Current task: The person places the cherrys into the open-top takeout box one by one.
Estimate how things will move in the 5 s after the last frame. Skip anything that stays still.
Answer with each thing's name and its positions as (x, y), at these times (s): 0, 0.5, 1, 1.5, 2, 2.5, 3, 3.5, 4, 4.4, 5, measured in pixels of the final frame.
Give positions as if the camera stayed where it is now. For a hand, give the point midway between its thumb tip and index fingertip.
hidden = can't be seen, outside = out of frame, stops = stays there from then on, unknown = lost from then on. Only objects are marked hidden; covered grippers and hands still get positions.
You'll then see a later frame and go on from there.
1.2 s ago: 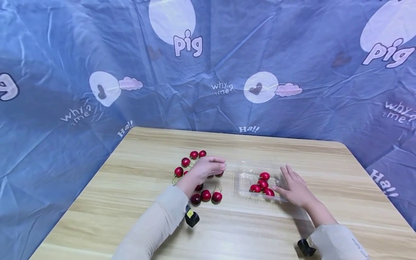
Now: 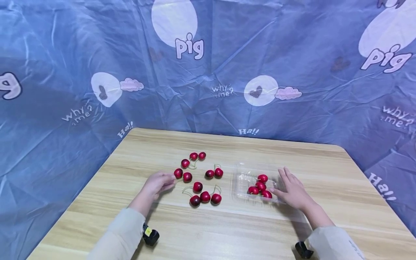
pair of red cherries joined by green stems: (183, 176) (183, 176) (183, 176) (184, 174) (185, 175) (186, 175) (186, 171) (199, 169) (217, 170) (229, 169) (242, 170)
left hand: (177, 178) (173, 182) (177, 181) (177, 180) (176, 181) (177, 179) (178, 177) (189, 173) (208, 173) (219, 172) (234, 171)

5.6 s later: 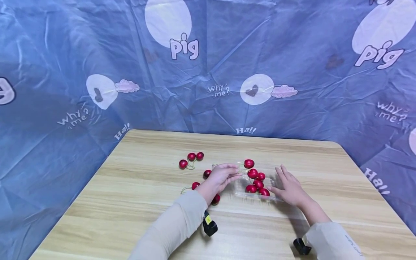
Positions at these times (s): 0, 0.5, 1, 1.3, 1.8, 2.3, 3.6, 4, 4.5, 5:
pair of red cherries joined by green stems: (251, 169) (258, 170) (262, 172) (263, 174) (265, 178) (266, 181) (264, 188) stops
left hand: (243, 169) (251, 170) (256, 171) (258, 171) (261, 174) (261, 177) (266, 183) (261, 178) (250, 176) (237, 177)

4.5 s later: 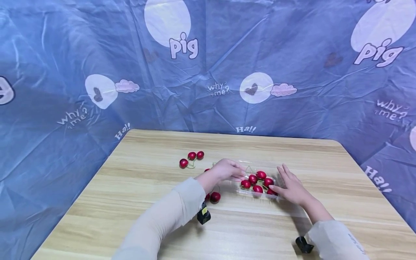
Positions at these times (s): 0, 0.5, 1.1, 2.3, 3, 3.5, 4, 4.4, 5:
pair of red and dark red cherries joined by stems: (195, 190) (195, 190) (195, 190) (195, 190) (195, 190) (195, 190) (196, 193) (194, 192) (196, 180)
left hand: (249, 174) (236, 175) (222, 178) (193, 182) (183, 185) (185, 189) (189, 191) (186, 185) (187, 174)

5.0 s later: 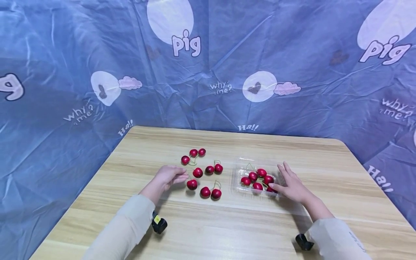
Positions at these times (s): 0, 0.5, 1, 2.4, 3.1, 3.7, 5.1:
pair of red and dark red cherries joined by stems: (195, 178) (207, 174) (223, 171) (249, 171) (260, 172) (265, 174) (266, 178)
left hand: (188, 172) (200, 165) (217, 163) (243, 164) (253, 165) (260, 165) (262, 168)

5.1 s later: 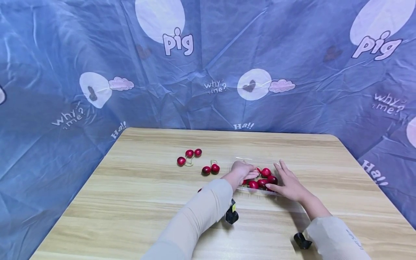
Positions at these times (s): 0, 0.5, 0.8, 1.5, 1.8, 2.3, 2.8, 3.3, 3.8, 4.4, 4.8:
left hand: (261, 169) (260, 169) (256, 168) (237, 166) (229, 167) (218, 171) (214, 176) (216, 179) stops

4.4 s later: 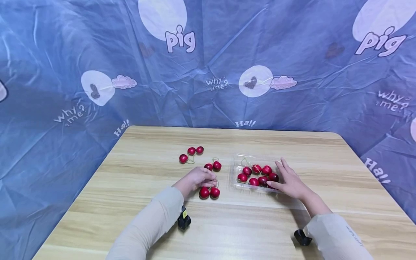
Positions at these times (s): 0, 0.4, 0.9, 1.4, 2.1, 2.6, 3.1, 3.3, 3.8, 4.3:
pair of red cherries joined by green stems: (209, 192) (211, 190) (216, 184) (226, 176) (238, 172) (243, 172) (246, 174) stops
left hand: (220, 178) (220, 175) (224, 168) (232, 159) (243, 156) (249, 157) (252, 159) (253, 159) stops

